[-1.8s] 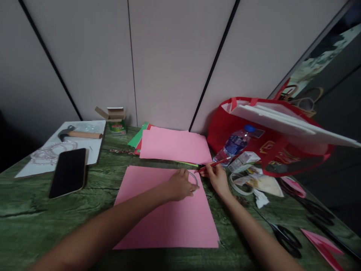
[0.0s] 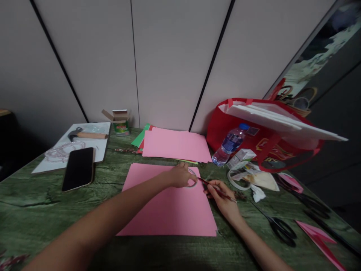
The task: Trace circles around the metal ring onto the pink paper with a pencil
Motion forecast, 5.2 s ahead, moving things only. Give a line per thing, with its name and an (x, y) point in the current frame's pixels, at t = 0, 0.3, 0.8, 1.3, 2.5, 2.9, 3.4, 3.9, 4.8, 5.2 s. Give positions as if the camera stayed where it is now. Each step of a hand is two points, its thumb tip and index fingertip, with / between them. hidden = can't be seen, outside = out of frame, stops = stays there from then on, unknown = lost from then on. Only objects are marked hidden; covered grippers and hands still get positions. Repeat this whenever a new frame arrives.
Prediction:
metal ring: (188, 178) (188, 178) (188, 178) hidden (188, 178) (188, 177) (195, 192) (195, 206) stops
red pencil: (216, 190) (216, 199) (199, 210) (187, 204) (210, 214) (218, 203) (221, 202) (225, 199) (215, 182) (200, 173)
right hand: (209, 186)/(209, 185) (208, 195)/(207, 192) (192, 206)/(186, 199) (185, 199)/(176, 189) (206, 208)/(197, 202) (211, 200)/(206, 191) (215, 197)/(208, 193) (217, 195)/(213, 190) (209, 184)/(210, 182) (195, 177)/(193, 173)

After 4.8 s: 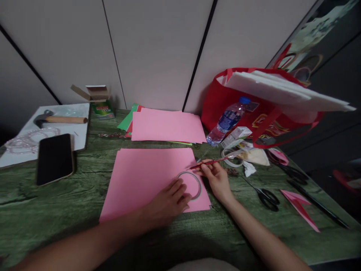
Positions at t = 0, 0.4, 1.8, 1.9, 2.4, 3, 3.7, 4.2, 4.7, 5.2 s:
red pencil: (209, 163) (193, 155) (199, 154) (202, 154) (217, 166) (227, 183) (233, 195) (233, 211) (223, 229) (194, 226)
left hand: (188, 208)/(190, 197) (187, 209)/(193, 198) (187, 213)/(194, 198) (187, 212)/(194, 198) (181, 193)/(194, 202) (182, 190)/(194, 198) (188, 191)/(196, 188) (195, 187)/(195, 190) (193, 188)/(195, 191) (192, 191)/(193, 193)
right hand: (203, 165)/(203, 163) (188, 159)/(186, 156) (194, 159)/(192, 152) (197, 160)/(196, 154) (211, 170)/(209, 166) (218, 185)/(216, 182) (222, 190)/(215, 189) (220, 204)/(212, 201) (208, 220)/(200, 217) (187, 212)/(178, 207)

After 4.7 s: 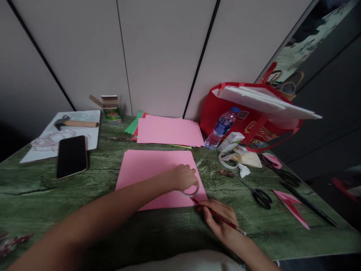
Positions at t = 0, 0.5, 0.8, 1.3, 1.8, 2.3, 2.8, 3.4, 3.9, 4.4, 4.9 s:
metal ring: (189, 184) (188, 184) (189, 184) (188, 184) (189, 185) (189, 186) (188, 184) (187, 184) (165, 186) (160, 185) (160, 185)
red pencil: (217, 216) (192, 215) (193, 217) (213, 155) (174, 162) (171, 165) (183, 153) (190, 152) stops
left hand: (192, 184)/(193, 187) (191, 187)/(192, 189) (192, 186)/(191, 189) (189, 192)/(194, 190) (191, 207)/(201, 190) (191, 208)/(202, 191) (190, 205)/(197, 189) (179, 193)/(179, 195) (155, 195)/(159, 200) (151, 194)/(153, 195) (150, 196)/(154, 194)
right hand: (204, 209)/(197, 207) (187, 203)/(179, 199) (188, 206)/(181, 207) (207, 155)/(206, 157) (172, 166)/(169, 166) (170, 169)/(171, 171) (180, 157)/(177, 155) (187, 150)/(188, 151) stops

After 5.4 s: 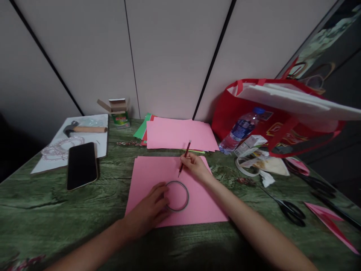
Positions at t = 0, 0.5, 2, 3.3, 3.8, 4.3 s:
red pencil: (184, 158) (169, 159) (196, 162) (218, 199) (221, 232) (202, 246)
left hand: (168, 212)/(171, 207) (177, 206)/(191, 208) (177, 207)/(190, 209) (181, 208)/(184, 214) (176, 204)/(187, 210) (176, 207)/(185, 208)
right hand: (181, 157)/(182, 159) (164, 164)/(166, 164) (189, 162)/(192, 165) (210, 199)/(203, 197) (211, 227)/(203, 224) (194, 241)/(182, 236)

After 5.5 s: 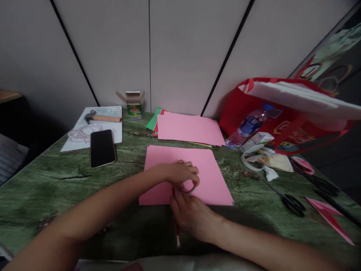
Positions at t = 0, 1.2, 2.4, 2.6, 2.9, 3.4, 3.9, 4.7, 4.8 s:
metal ring: (187, 181) (183, 181) (184, 180) (170, 180) (160, 182) stops
red pencil: (175, 218) (166, 159) (193, 147) (194, 146) (194, 147) (193, 147) (190, 146) (167, 149) (163, 148)
left hand: (183, 187)/(193, 190) (185, 194)/(194, 186) (181, 194)/(180, 190) (163, 191)/(165, 193) (151, 192)/(152, 194) (151, 192)/(154, 190) (158, 199)/(169, 192) (155, 197)/(171, 186) (155, 196)/(170, 186)
right hand: (175, 207)/(173, 207) (165, 164)/(165, 166) (190, 144)/(191, 148) (191, 145)/(192, 149) (190, 145)/(193, 150) (190, 145)/(193, 150) (185, 145)/(188, 149) (163, 147)/(165, 151) (159, 147)/(161, 151)

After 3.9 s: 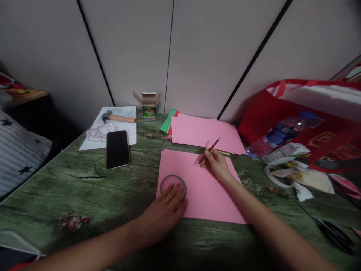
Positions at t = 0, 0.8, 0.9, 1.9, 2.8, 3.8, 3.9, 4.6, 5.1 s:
red pencil: (209, 152) (183, 154) (180, 152) (158, 164) (199, 161) (214, 206) (214, 212) (162, 237) (150, 229)
left hand: (174, 209)/(186, 202) (169, 205)/(186, 195) (170, 204)/(186, 195) (170, 207)/(187, 195) (172, 200)/(185, 199) (165, 202)/(183, 195) (166, 202)/(183, 194) (168, 198)/(184, 189) (168, 197)/(184, 190)
right hand: (204, 151)/(206, 155) (179, 152)/(181, 156) (175, 152)/(177, 155) (156, 167)/(157, 166) (194, 160)/(196, 164) (202, 202)/(201, 204) (201, 208)/(200, 211) (159, 230)/(155, 215) (156, 220)/(151, 208)

